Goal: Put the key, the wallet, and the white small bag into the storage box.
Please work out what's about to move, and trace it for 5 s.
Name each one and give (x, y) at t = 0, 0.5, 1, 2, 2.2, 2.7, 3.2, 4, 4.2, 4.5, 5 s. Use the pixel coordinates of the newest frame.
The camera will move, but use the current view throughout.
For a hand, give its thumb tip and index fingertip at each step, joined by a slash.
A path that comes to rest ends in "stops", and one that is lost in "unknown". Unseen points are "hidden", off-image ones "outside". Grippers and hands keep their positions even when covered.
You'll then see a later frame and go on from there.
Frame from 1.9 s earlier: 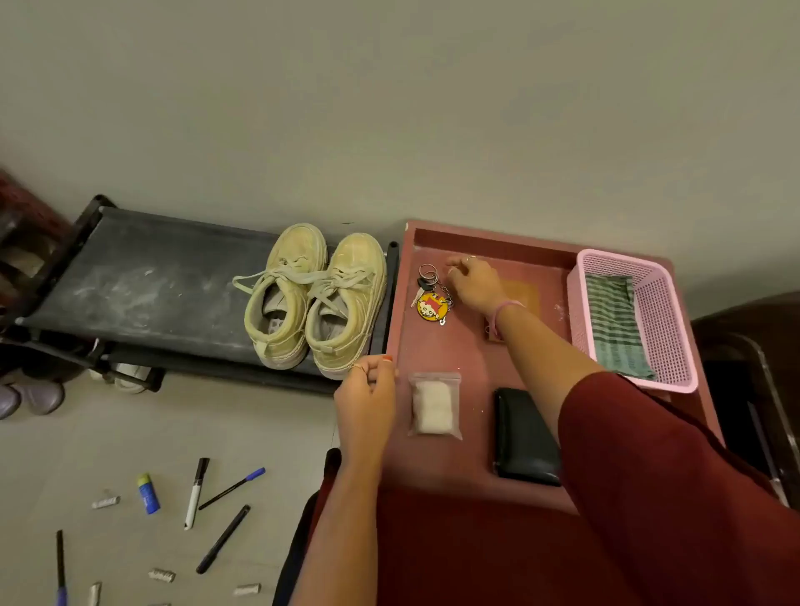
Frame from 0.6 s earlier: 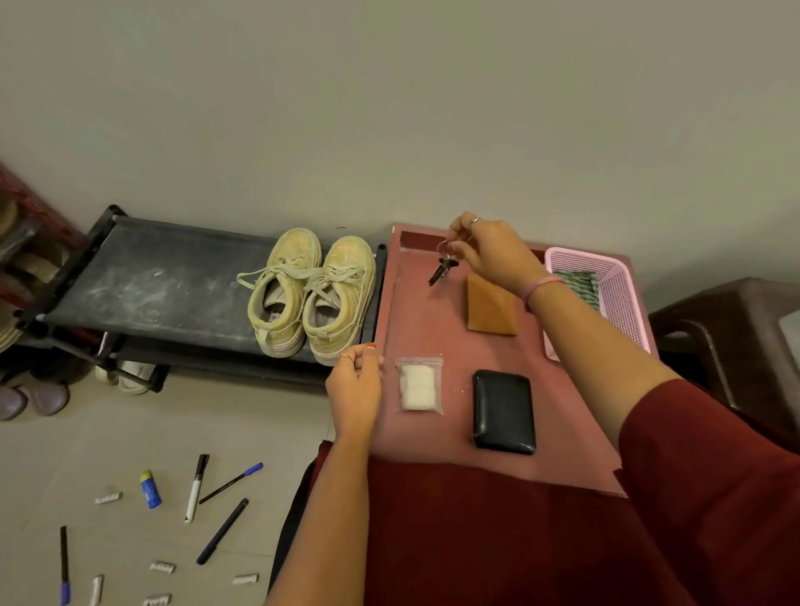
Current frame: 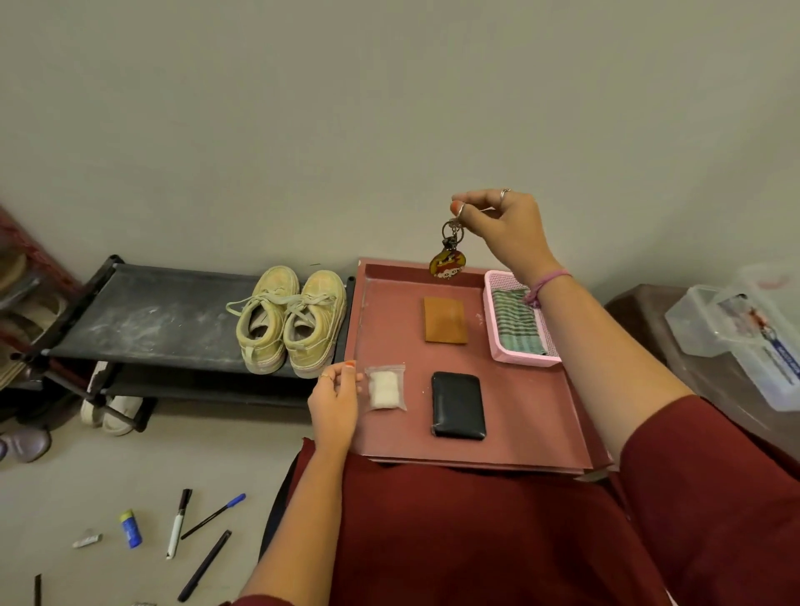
keys with yellow cartoon keychain: (449, 252) (534, 192) (699, 202) (774, 235) outside (799, 288) (744, 306) (716, 327) stops
left hand: (347, 367)/(355, 366) (383, 360)/(392, 356) (622, 221)/(610, 198) outside outside (737, 303)/(730, 296) (742, 372)/(750, 323) (735, 369)/(738, 324) (728, 360)/(723, 317) (682, 336)/(671, 304) (466, 354)/(461, 338)
right hand: (460, 207)/(455, 203) (576, 124)/(573, 123) outside/(762, 80) outside outside outside outside/(791, 277) (771, 287)/(761, 286) (798, 279)/(786, 275) (783, 272)/(775, 267) (597, 325)/(593, 316)

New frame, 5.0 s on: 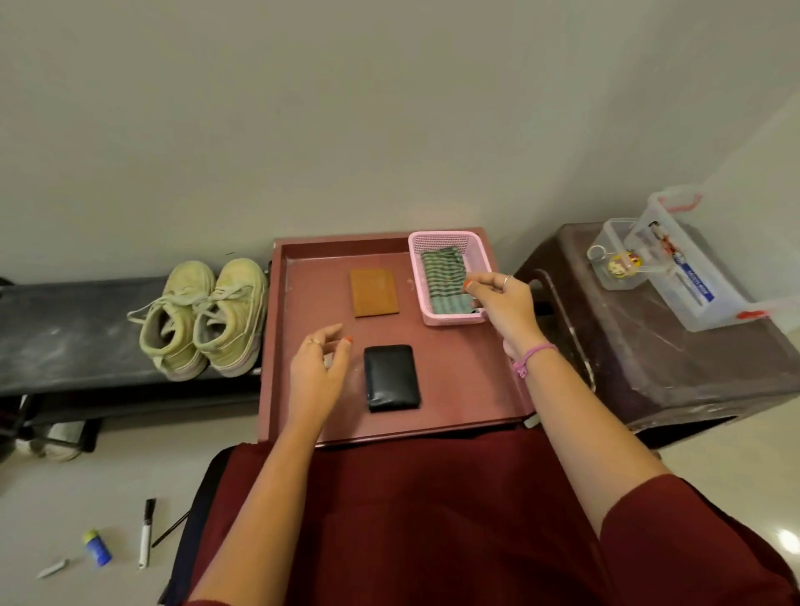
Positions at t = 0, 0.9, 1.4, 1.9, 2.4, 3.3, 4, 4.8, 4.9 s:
brown wallet: (374, 292) (358, 294) (383, 304) (436, 340) (438, 347) hidden hidden hidden hidden
black wallet: (391, 377) (391, 377) (391, 377) (377, 385) (402, 366) (566, 270) (665, 253) (650, 253) (627, 256)
left hand: (343, 340)/(340, 326) (321, 366)/(323, 360) (361, 385)/(342, 396) (378, 386)/(360, 399) (387, 364)/(399, 364) (561, 275)/(560, 268) (604, 288)/(612, 283) (567, 290)/(576, 287) (557, 292)/(569, 290)
right hand: (466, 287)/(463, 280) (353, 307)/(387, 298) (388, 318)/(396, 308) (449, 350)/(449, 343) (448, 358)/(440, 345) (613, 286)/(616, 274) (709, 255)/(705, 254) (702, 237)/(704, 238) (714, 229)/(715, 227)

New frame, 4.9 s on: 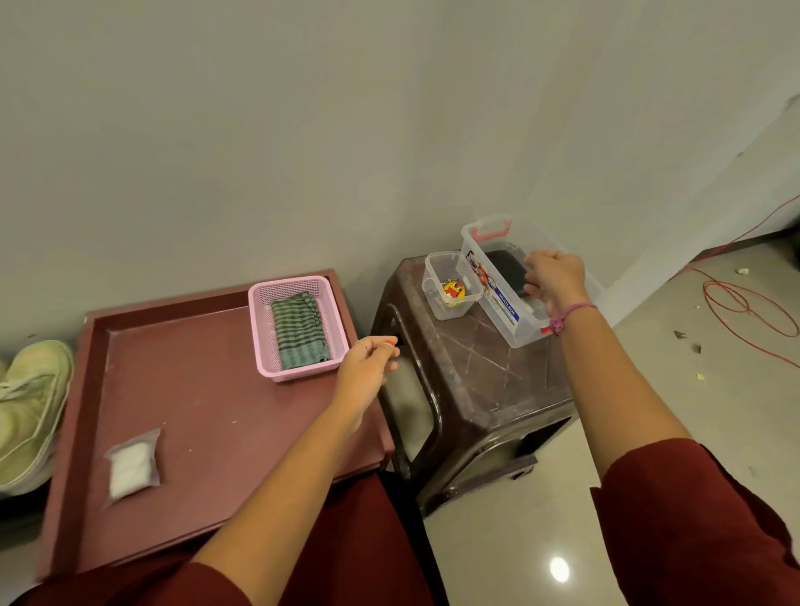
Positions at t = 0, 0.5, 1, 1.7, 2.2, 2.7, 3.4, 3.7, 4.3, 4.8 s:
small white bag: (132, 466) (132, 466) (132, 466) (94, 494) (173, 449) (363, 387) (585, 306) (570, 295) (533, 298) (545, 317)
left hand: (386, 345)/(399, 340) (268, 445)/(279, 442) (98, 553)/(111, 557) (68, 549)/(93, 545) (77, 552)/(95, 541) (206, 498)/(218, 498) (493, 380)/(487, 345) (539, 359)/(522, 313) (540, 336)/(530, 315) (539, 333)/(525, 307)
right hand: (527, 259)/(528, 257) (407, 349)/(406, 336) (211, 455)/(207, 444) (102, 485)/(116, 484) (188, 446)/(195, 448) (386, 394)/(408, 391) (615, 309)/(607, 298) (599, 291)/(586, 295) (561, 276)/(553, 279) (561, 290)/(564, 300)

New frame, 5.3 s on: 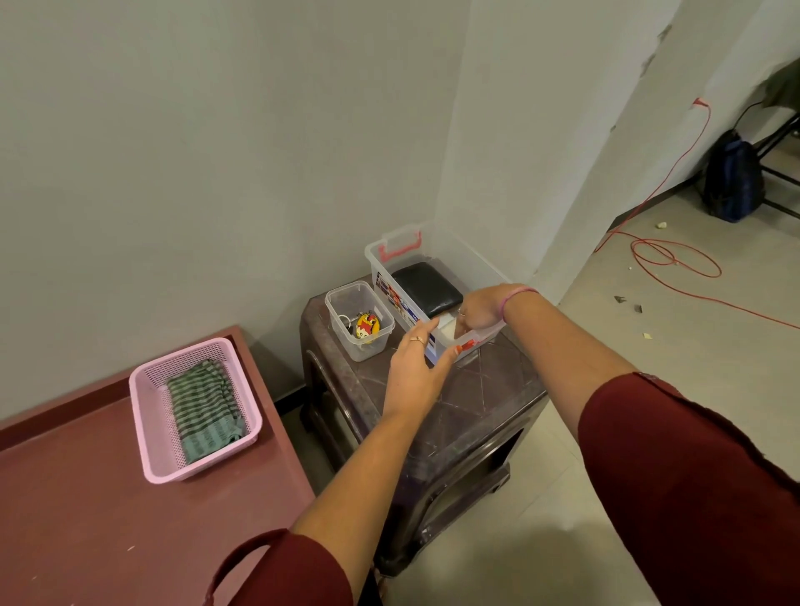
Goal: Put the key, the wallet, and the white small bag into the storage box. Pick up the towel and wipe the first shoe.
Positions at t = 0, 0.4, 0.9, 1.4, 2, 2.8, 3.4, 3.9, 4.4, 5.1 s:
small white bag: (448, 327) (469, 331) (469, 331) (469, 331) (469, 331) hidden hidden hidden hidden hidden
green striped towel: (205, 410) (205, 410) (205, 410) (205, 410) (205, 410) (216, 402) (207, 405) (150, 422) outside outside
left hand: (460, 345)/(434, 316) (459, 347)/(436, 317) (413, 352)/(414, 344) (221, 484)/(238, 478) outside outside outside outside outside outside
right hand: (456, 332)/(461, 337) (464, 308)/(461, 321) (485, 279)/(462, 279) (372, 377)/(341, 377) (223, 450)/(208, 439) (194, 411)/(218, 404) (176, 393)/(181, 391) (110, 405)/(110, 406) (6, 581)/outside (184, 474)/(213, 468)

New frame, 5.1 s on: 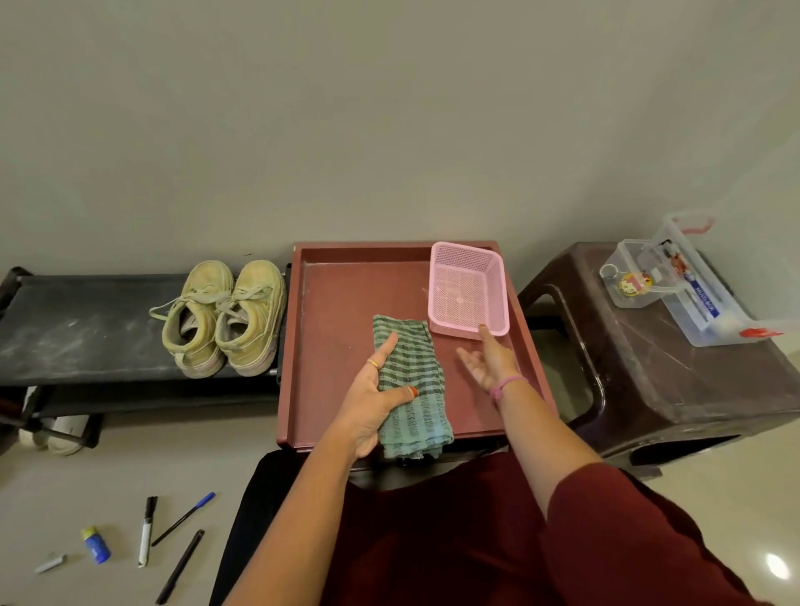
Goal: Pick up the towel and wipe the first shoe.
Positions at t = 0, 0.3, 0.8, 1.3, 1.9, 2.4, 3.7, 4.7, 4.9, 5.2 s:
green striped towel: (411, 386) (393, 393) (397, 379) (379, 368) (380, 370) (374, 381) (464, 379) (379, 327) (371, 352) (364, 338)
pale yellow sneaker: (251, 317) (251, 317) (251, 317) (251, 317) (251, 317) (251, 317) (349, 383) (373, 367) (385, 336) (374, 373)
left hand: (416, 400)/(401, 341) (395, 397)/(377, 342) (400, 382)/(379, 326) (353, 394)/(330, 344) (226, 417)/(206, 352) (221, 398)/(218, 356) (338, 446)/(349, 355) (395, 402)/(364, 311) (393, 401)/(360, 309) (392, 400)/(387, 331)
right hand: (477, 329)/(479, 337) (467, 329)/(472, 328) (418, 330)/(387, 351) (387, 342)/(363, 350) (380, 344)/(362, 347) (370, 352)/(354, 355) (485, 359)/(461, 355) (388, 356)/(387, 322) (379, 386)/(370, 351) (386, 372)/(379, 333)

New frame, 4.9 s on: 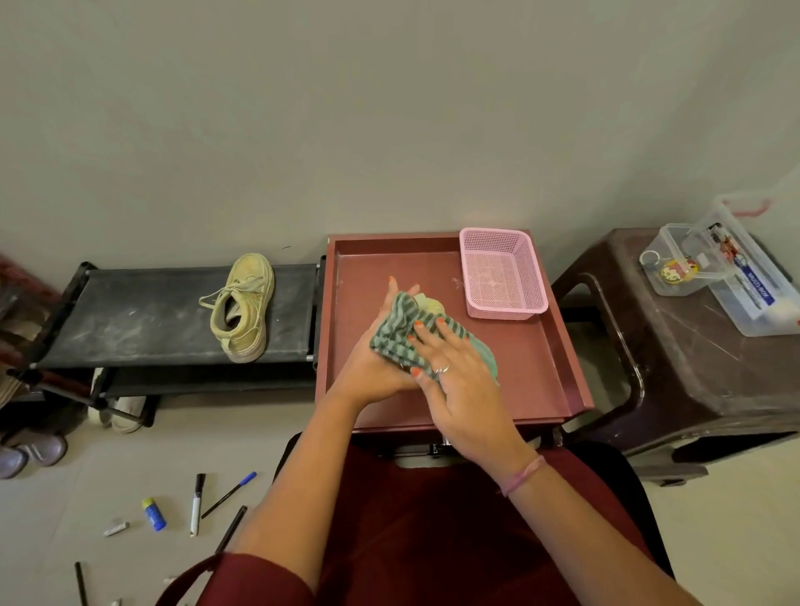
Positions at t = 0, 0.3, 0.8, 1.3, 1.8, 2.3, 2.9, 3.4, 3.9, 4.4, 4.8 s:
green striped towel: (412, 335) (405, 322) (418, 371) (409, 322) (386, 343) (399, 381) (396, 344) (404, 304) (388, 324) (371, 357) (374, 349)
pale yellow sneaker: (426, 320) (416, 356) (420, 326) (417, 357) (413, 321) (410, 334) (419, 321) (404, 342) (393, 348) (384, 325) (377, 342)
left hand: (435, 384)/(403, 292) (433, 383)/(429, 314) (422, 358)/(404, 300) (433, 389)/(411, 313) (424, 386)/(403, 306) (425, 373)/(390, 301) (431, 385)/(398, 305) (421, 381)/(384, 302) (410, 382)/(374, 302) (398, 373)/(361, 311) (382, 391)/(358, 315)
right hand: (421, 368)/(412, 334) (428, 354)/(422, 316) (432, 397)/(418, 358) (430, 346)/(419, 309) (417, 356)/(400, 329) (441, 387)/(413, 366) (436, 351)/(412, 328) (424, 314)/(411, 294) (419, 338)/(404, 313) (408, 369)/(378, 342) (407, 370)/(383, 331)

